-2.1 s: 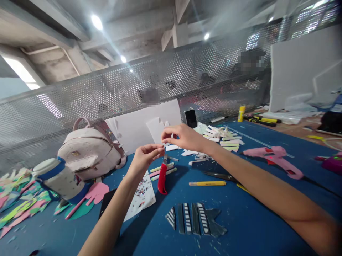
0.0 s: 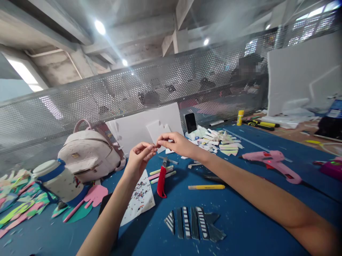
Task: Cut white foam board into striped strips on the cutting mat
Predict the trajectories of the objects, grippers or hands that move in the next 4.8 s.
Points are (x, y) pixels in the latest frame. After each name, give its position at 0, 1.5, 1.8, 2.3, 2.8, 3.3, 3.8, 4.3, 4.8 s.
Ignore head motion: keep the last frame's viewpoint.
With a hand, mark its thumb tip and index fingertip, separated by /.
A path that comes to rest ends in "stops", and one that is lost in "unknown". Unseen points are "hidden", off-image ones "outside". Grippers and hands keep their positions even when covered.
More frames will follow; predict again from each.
small white foam strip: (156, 146) (155, 149) (153, 149) (153, 146) (151, 146) (149, 147) (145, 145) (148, 145) (153, 148)
left hand: (154, 146)/(152, 148) (155, 146)/(153, 148) (152, 145)/(150, 146) (153, 145)/(152, 147) (151, 144)/(149, 145) (148, 142)/(145, 142) (143, 141)/(141, 141) (148, 143)/(145, 141) (153, 147)/(150, 147)
right hand: (158, 143)/(157, 147) (154, 153)/(157, 155) (154, 153)/(156, 156) (154, 149)/(155, 153) (153, 153)/(154, 155) (151, 156)/(155, 159) (153, 154)/(154, 154) stops

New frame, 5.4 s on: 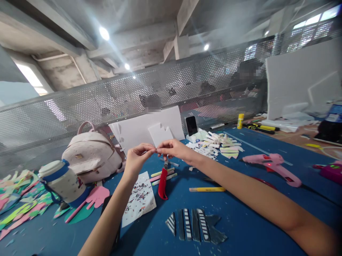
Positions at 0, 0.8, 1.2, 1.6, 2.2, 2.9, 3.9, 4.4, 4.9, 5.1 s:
small white foam strip: (156, 150) (154, 150) (154, 151) (154, 150) (152, 149) (147, 148) (145, 147) (156, 152) (167, 201) (184, 226)
left hand: (156, 150)/(155, 151) (152, 146)/(150, 149) (152, 147)/(150, 149) (152, 147)/(150, 149) (148, 146)/(146, 147) (145, 144)/(143, 146) (142, 143)/(140, 144) (153, 148)/(151, 150) (158, 195)/(159, 204) (173, 224)/(178, 233)

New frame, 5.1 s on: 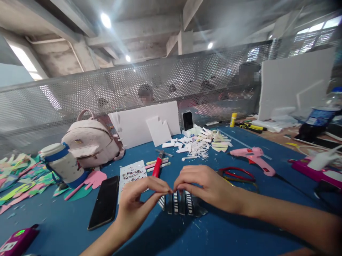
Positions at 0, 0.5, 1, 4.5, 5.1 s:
scissors with red and yellow handles: (227, 176) (227, 176) (227, 176) (194, 202) (193, 202)
left hand: (164, 191)/(167, 195) (174, 194)/(178, 199) (170, 199)/(173, 199) (170, 222)/(173, 214) (170, 219)/(173, 213)
right hand: (178, 187)/(173, 190) (180, 188)/(178, 192) (179, 190)/(179, 194) (207, 214)/(210, 212) (200, 217)/(209, 214)

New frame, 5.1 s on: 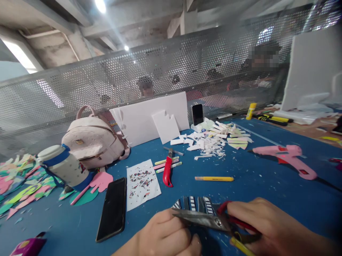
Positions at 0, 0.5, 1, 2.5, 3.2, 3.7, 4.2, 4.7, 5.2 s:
scissors with red and yellow handles: (224, 223) (228, 213) (230, 192) (228, 166) stops
left hand: (200, 253)/(199, 239) (199, 252)/(198, 238) (197, 243)/(196, 233) (146, 167)/(150, 173) (150, 178)/(153, 180) (150, 177)/(152, 181) (154, 176)/(153, 178) (163, 173)/(160, 171) (166, 178)/(165, 175)
right hand: (229, 237)/(242, 234) (227, 225)/(238, 224) (231, 202)/(236, 193) (175, 159)/(175, 160) (173, 158)/(174, 160) (173, 159)/(174, 161) (174, 160)/(174, 162) (176, 157)/(176, 159) (177, 158)/(177, 160)

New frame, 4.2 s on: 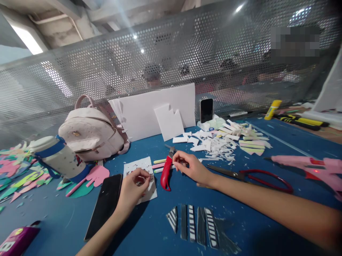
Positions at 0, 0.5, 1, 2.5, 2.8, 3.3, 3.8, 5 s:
left hand: (150, 177)/(149, 179) (160, 175)/(158, 172) (163, 181)/(162, 177) stops

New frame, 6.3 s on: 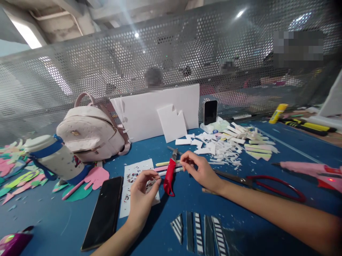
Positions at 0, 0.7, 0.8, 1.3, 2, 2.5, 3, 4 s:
left hand: (159, 179)/(156, 175) (157, 177)/(157, 177) (156, 177)/(157, 176) (157, 177)/(159, 177) (159, 180)/(159, 178) (167, 186)/(169, 185) (169, 188)/(170, 187) (172, 206)/(183, 209)
right hand: (182, 162)/(182, 164) (181, 164)/(181, 165) (180, 164)/(181, 165) (179, 165)/(180, 166) (178, 170)/(176, 170) (177, 183)/(175, 184) (177, 188)/(174, 187) (182, 161)/(179, 162)

